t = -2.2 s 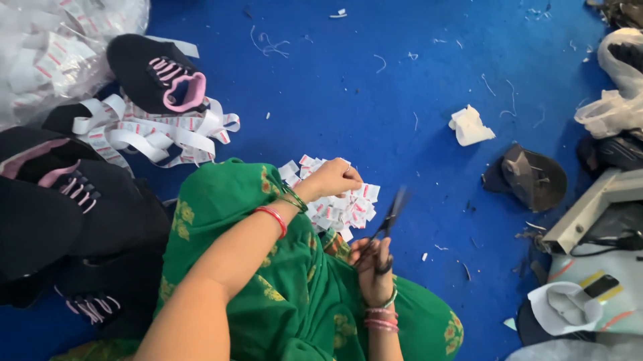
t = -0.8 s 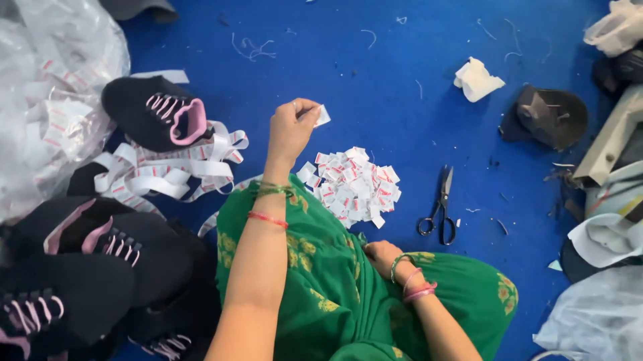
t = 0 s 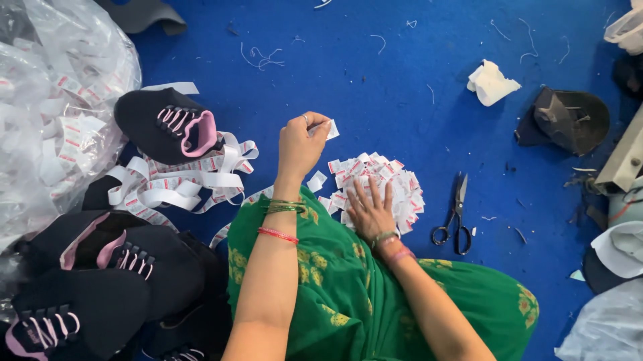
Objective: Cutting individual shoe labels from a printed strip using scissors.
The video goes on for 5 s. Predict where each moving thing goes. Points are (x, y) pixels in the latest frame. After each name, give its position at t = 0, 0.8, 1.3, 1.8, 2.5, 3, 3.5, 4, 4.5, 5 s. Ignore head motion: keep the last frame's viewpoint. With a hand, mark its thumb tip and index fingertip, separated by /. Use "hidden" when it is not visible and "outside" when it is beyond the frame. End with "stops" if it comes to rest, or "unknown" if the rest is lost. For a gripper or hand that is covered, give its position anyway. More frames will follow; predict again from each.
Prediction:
long printed label strip: (331, 129) (330, 133) (335, 133) (337, 134) (336, 137) (341, 136) (343, 134) (343, 136) (348, 140) (380, 158)
pile of cut white labels: (378, 192) (379, 188) (385, 188) (385, 189) (381, 184) (358, 182) (359, 189) (358, 193) (358, 198) (358, 198)
left hand: (328, 122)/(327, 122) (328, 124)/(325, 124) (333, 123)/(330, 125) (335, 125)/(333, 126) (334, 130)/(332, 129) (340, 127)/(338, 128) (341, 126)/(339, 127) (339, 127)/(339, 127) (344, 133)/(345, 132) (376, 150)/(375, 149)
right hand: (349, 208)/(348, 189) (356, 227)/(352, 210) (344, 209)/(351, 179) (330, 206)/(336, 175) (400, 183)/(416, 168) (370, 185)/(375, 166) (356, 157)/(359, 148) (398, 185)/(405, 175) (352, 243)/(351, 235) (337, 248)/(336, 243)

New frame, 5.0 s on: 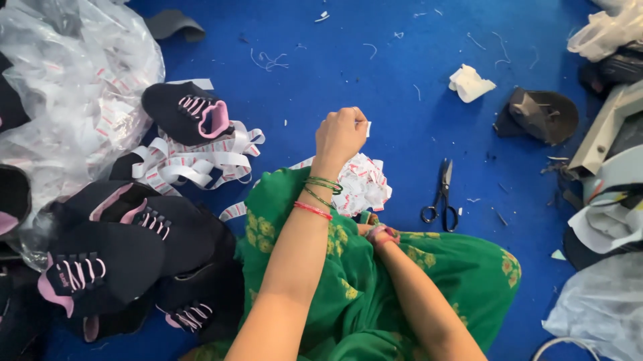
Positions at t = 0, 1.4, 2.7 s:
right hand: (338, 233)/(337, 229) (343, 232)/(342, 226) (342, 211)/(342, 202)

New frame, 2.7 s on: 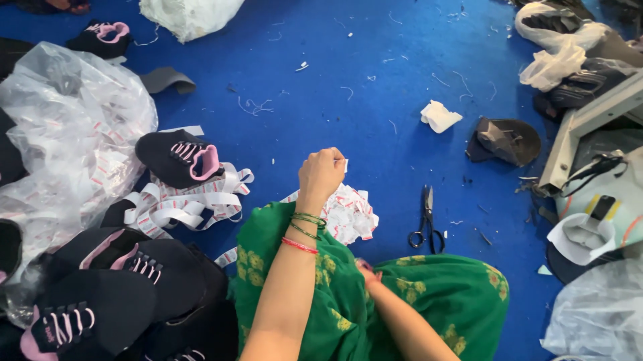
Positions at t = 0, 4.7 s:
long printed label strip: (345, 165) (267, 283)
left hand: (341, 160)/(342, 160) outside
right hand: (333, 245)/(333, 236) (492, 255)/(475, 221)

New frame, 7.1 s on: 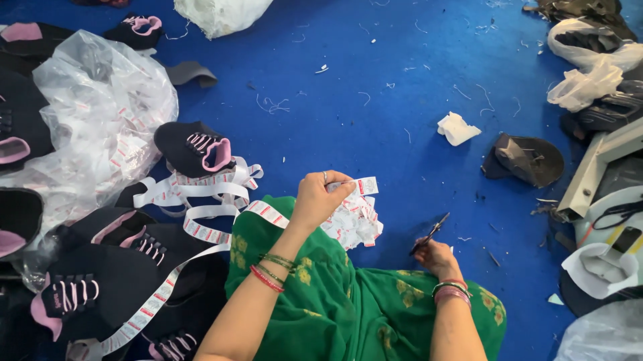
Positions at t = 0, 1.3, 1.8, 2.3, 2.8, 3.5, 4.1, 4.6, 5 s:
black metal scissors: (430, 235) (370, 223) (362, 220) (373, 217) (367, 220) (360, 219) (395, 215) (358, 220) (360, 221)
long printed label strip: (263, 213) (210, 228) (208, 221) (209, 217) (210, 221) (207, 222) stops
left hand: (353, 184)/(349, 182) (356, 186)/(356, 188) (356, 190)/(355, 189) (361, 207)/(359, 207) (350, 184)/(350, 183) (350, 191)/(353, 187) (354, 207)/(355, 207) (348, 190)/(349, 188) (350, 192)/(350, 191)
right hand: (422, 237)/(419, 242) (374, 234)/(358, 244) (360, 231)/(354, 243) (364, 228)/(362, 235) (375, 225)/(357, 237) (357, 232)/(351, 241) (380, 223)/(377, 228) (358, 233)/(348, 242) (353, 238)/(355, 247)

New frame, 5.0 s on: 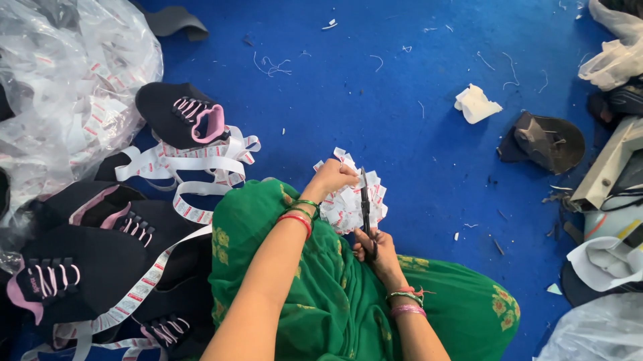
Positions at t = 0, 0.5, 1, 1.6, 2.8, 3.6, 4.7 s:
black metal scissors: (366, 214) (404, 208) (358, 211) (402, 205) (362, 210) (376, 212) (408, 208)
left hand: (356, 180)/(355, 177) (358, 199)/(358, 199) (351, 176)/(349, 175) (358, 210)/(360, 210) (353, 175)/(354, 175) (351, 170)/(350, 170) (355, 185)/(356, 183)
right hand: (357, 231)/(358, 240) (386, 214)/(381, 219) (358, 226)/(348, 236) (382, 216)/(380, 221) (359, 227)/(351, 236) (386, 218)/(361, 230) (394, 214)/(383, 218)

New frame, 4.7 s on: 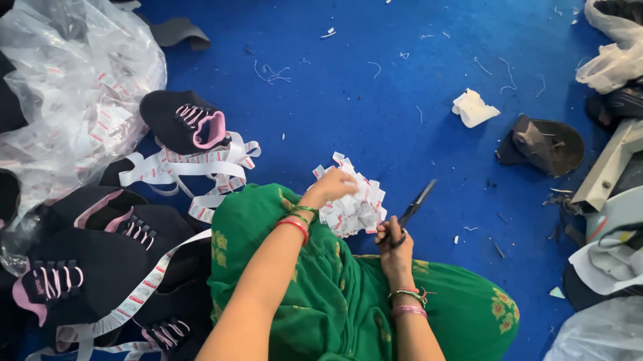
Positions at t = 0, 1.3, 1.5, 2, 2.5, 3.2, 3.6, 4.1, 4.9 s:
black metal scissors: (409, 214) (363, 215) (369, 215) (381, 213) (362, 216) (369, 219) (360, 217) (393, 210) (359, 218)
left hand: (356, 191)/(357, 190) (356, 181)/(357, 178) (356, 183)/(357, 180) (352, 181)/(353, 178) (353, 182)/(354, 181) (351, 179)/(350, 178) (353, 183)/(352, 182) (364, 222)/(363, 225) (349, 180)/(351, 179)
right hand: (395, 220)/(384, 224) (361, 234)/(354, 242) (362, 233)/(359, 241) (385, 221)/(365, 230) (359, 236)/(352, 245) (376, 228)/(356, 237) (356, 235)/(349, 243) (376, 226)/(372, 231) (355, 236)/(348, 245)

